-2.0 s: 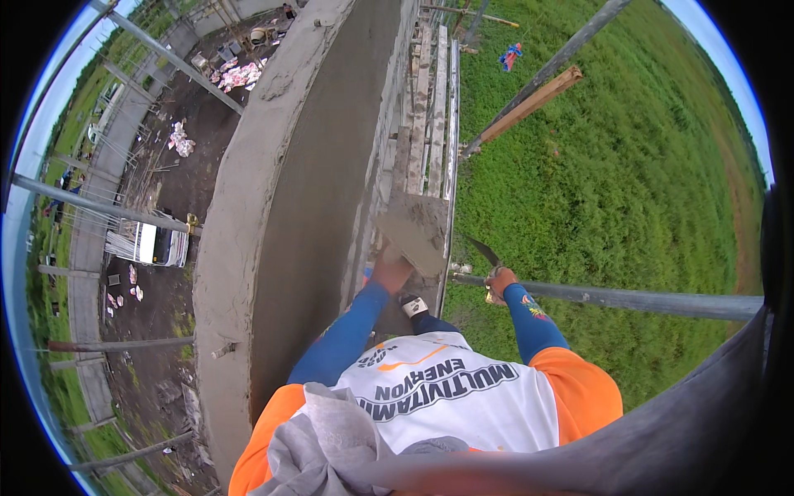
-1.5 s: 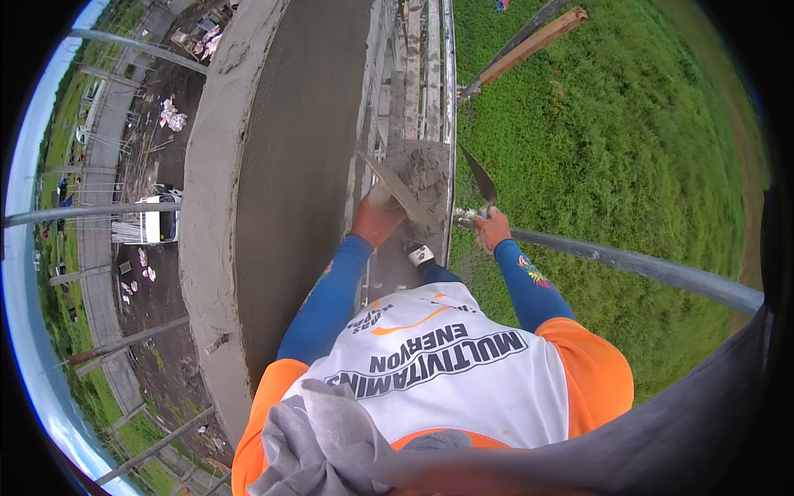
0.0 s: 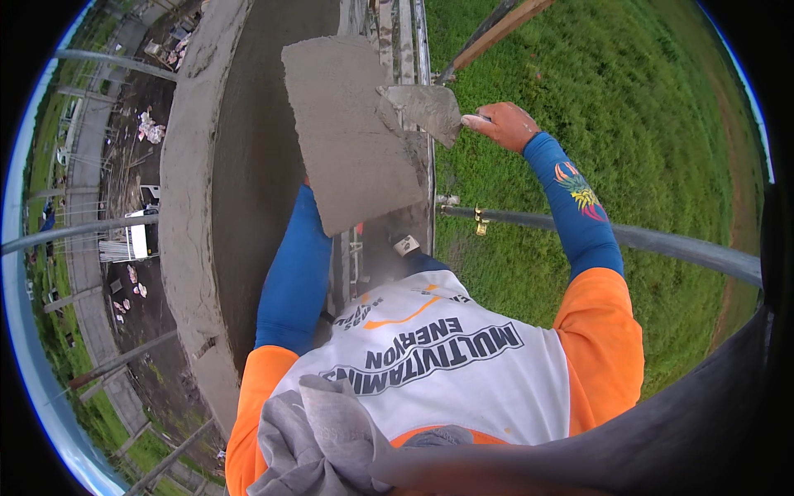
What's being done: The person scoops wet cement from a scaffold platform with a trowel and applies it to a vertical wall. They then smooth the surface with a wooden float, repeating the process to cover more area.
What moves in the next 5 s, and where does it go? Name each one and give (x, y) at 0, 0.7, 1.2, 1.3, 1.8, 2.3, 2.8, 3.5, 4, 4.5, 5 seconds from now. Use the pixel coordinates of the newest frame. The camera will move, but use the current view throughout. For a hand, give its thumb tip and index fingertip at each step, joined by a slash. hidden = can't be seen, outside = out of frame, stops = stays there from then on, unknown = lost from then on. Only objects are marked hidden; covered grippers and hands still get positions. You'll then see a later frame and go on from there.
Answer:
pointed metal trowel: (426, 109) (468, 117) (377, 92) (375, 52) (420, 76) (427, 60) (392, 97) (415, 97) (417, 62) (422, 170) (357, 160)
rectangular wooden float: (351, 130) (354, 107) (380, 135) (380, 126) (367, 135) (389, 152) (358, 138) (383, 127) (371, 141) (386, 127) (366, 231)
left hand: (344, 120)/(355, 116) (329, 102)/(348, 96) (373, 118)/(358, 101) (377, 125)/(368, 110) (362, 138)/(374, 132) (366, 132)/(383, 127) (361, 127)/(378, 127) (373, 115)/(393, 118) (368, 124)/(389, 125) (378, 147)/(370, 122) (357, 247)/(350, 239)
right hand: (462, 117)/(490, 129) (470, 159)/(479, 141) (435, 117)/(436, 101) (431, 84)/(433, 65) (437, 145)/(447, 121) (483, 90)/(483, 69) (424, 153)/(437, 152) (458, 129)/(461, 105) (434, 141)/(441, 133) (431, 215)/(437, 199) (370, 200)/(378, 192)

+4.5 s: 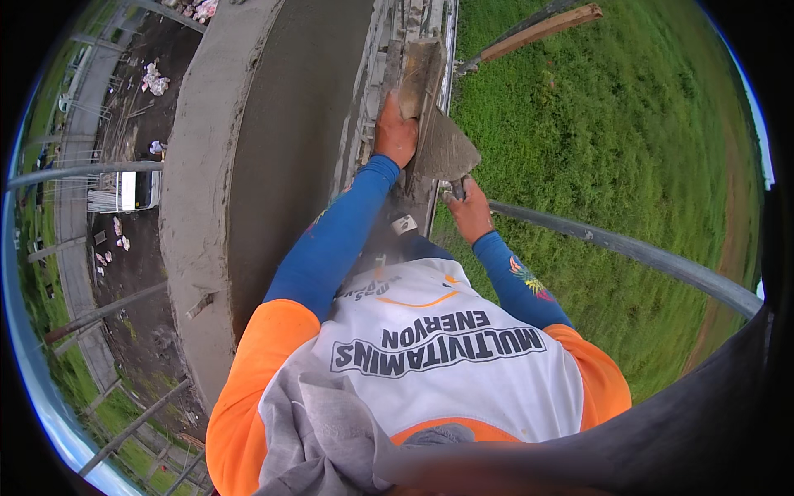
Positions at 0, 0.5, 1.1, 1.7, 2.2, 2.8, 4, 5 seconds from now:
pointed metal trowel: (445, 149) (379, 128) (337, 129) (333, 143) (356, 157) (364, 159) (373, 171) (373, 155)
rectangular wooden float: (419, 99) (372, 202) (351, 237) (349, 252) (358, 244) (366, 249) (369, 246) (352, 158)
left hand: (408, 117)/(404, 91) (361, 217)/(354, 208) (351, 241)/(342, 234) (340, 258)/(338, 247) (358, 244)/(347, 231) (368, 243)/(354, 229) (367, 220)/(370, 226) (382, 217)/(380, 218)
right hand: (448, 195)/(456, 180) (386, 170)/(395, 164) (355, 170)/(360, 159) (346, 183)/(355, 173) (361, 211)/(371, 194) (365, 213)/(370, 202) (378, 217)/(391, 205) (353, 189)/(357, 187)

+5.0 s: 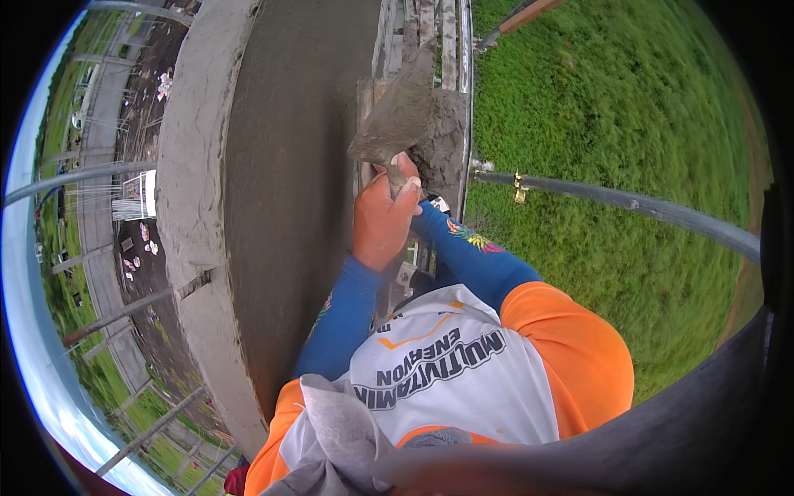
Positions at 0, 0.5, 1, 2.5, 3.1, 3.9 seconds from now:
pointed metal trowel: (397, 117) (426, 134) (412, 131) (497, 139) (527, 162) (488, 174)
rectangular wooden float: (375, 130) (356, 124) (338, 74) (348, 187) (311, 190) (327, 236)
left hand: (411, 184)/(409, 187) (426, 205)/(419, 208) (423, 204)/(411, 202) (488, 209)/(459, 214) (514, 242)/(473, 243) (474, 253)/(442, 257)
right hand: (377, 162)/(382, 162) (355, 113)/(357, 126) (349, 33)/(346, 45) (348, 174)/(349, 190) (312, 125)/(313, 131) (329, 251)/(331, 240)

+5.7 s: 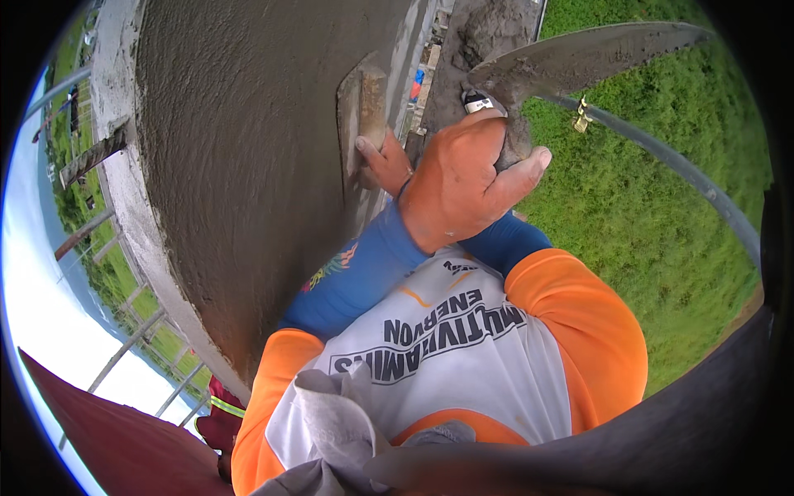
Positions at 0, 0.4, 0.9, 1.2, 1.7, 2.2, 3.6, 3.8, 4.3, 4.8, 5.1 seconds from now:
pointed metal trowel: (571, 62) (581, 59) (601, 68) (572, 69) (588, 78) outside (471, 27) (475, 31) (478, 48) (517, 55) (486, 57)
rectangular wooden float: (362, 126) (342, 135) (309, 143) (385, 47) (362, 150) (407, 29) (433, 92) (438, 94) (457, 94) (438, 103) (442, 123)
left hand: (537, 162)/(506, 153) (546, 156)/(515, 146) (568, 171)/(528, 155) (545, 164)/(511, 156) (555, 158)/(521, 145) (465, 33)/(456, 53) (482, 56)/(457, 63) (483, 58)/(463, 67) (476, 75)/(478, 80) (447, 102)/(439, 93) (440, 122)/(430, 113)
right hand: (359, 108)/(365, 108) (346, 144)/(355, 130) (327, 165)/(340, 134) (375, 35)/(384, 43) (359, 131)/(357, 140) outside (468, 75)/(453, 77) (474, 76)/(460, 80) (476, 77)/(463, 78) (503, 78)/(508, 89) (484, 68)/(481, 79)

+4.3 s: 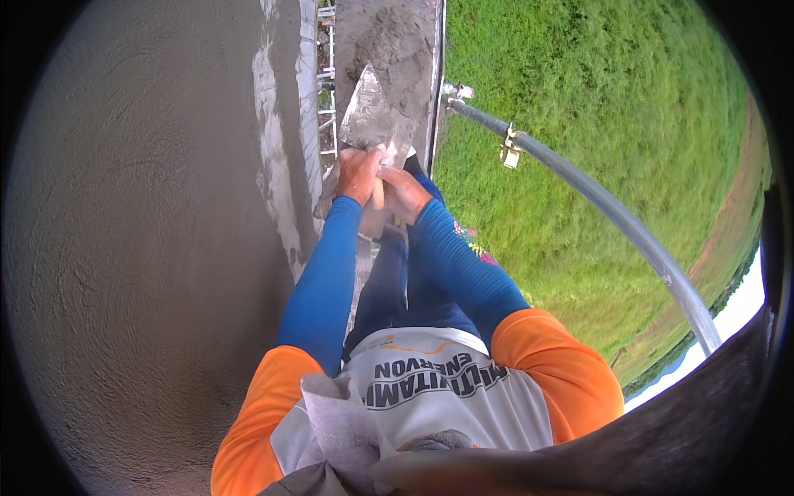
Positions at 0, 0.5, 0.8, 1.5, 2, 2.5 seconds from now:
pointed metal trowel: (371, 117) (423, 89) (390, 91) (419, 87) (441, 76) (386, 82)
rectangular wooden float: (361, 198) (348, 191) (360, 204) (361, 154) (343, 124) (359, 218)
left hand: (377, 157)/(382, 156) (357, 188)/(346, 175) (357, 206)/(345, 194) (354, 148)/(360, 140) (334, 120)/(349, 114) (354, 216)/(360, 211)
right hand: (376, 169)/(363, 169) (412, 129)/(421, 136) (391, 106)/(390, 120) (434, 125)/(438, 137) (448, 121)/(460, 124) (396, 98)/(404, 98)

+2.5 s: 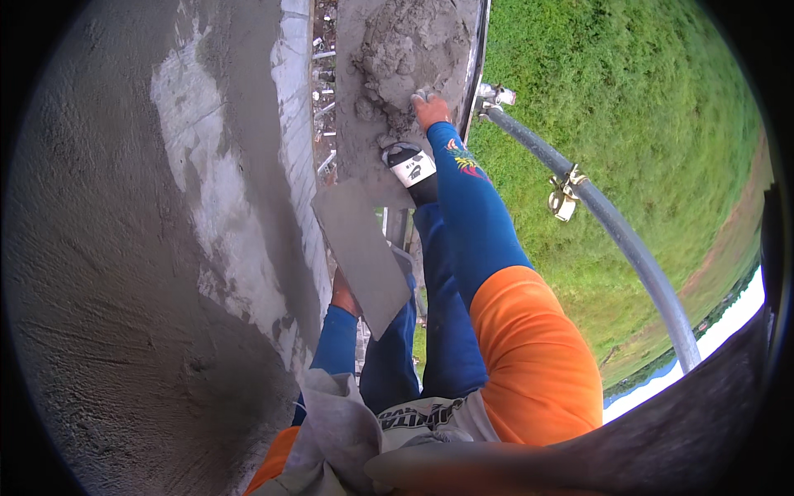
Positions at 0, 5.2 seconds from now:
pointed metal trowel: (403, 74) (239, 305)
right hand: (416, 97)/(426, 97) (273, 249)/(249, 246)

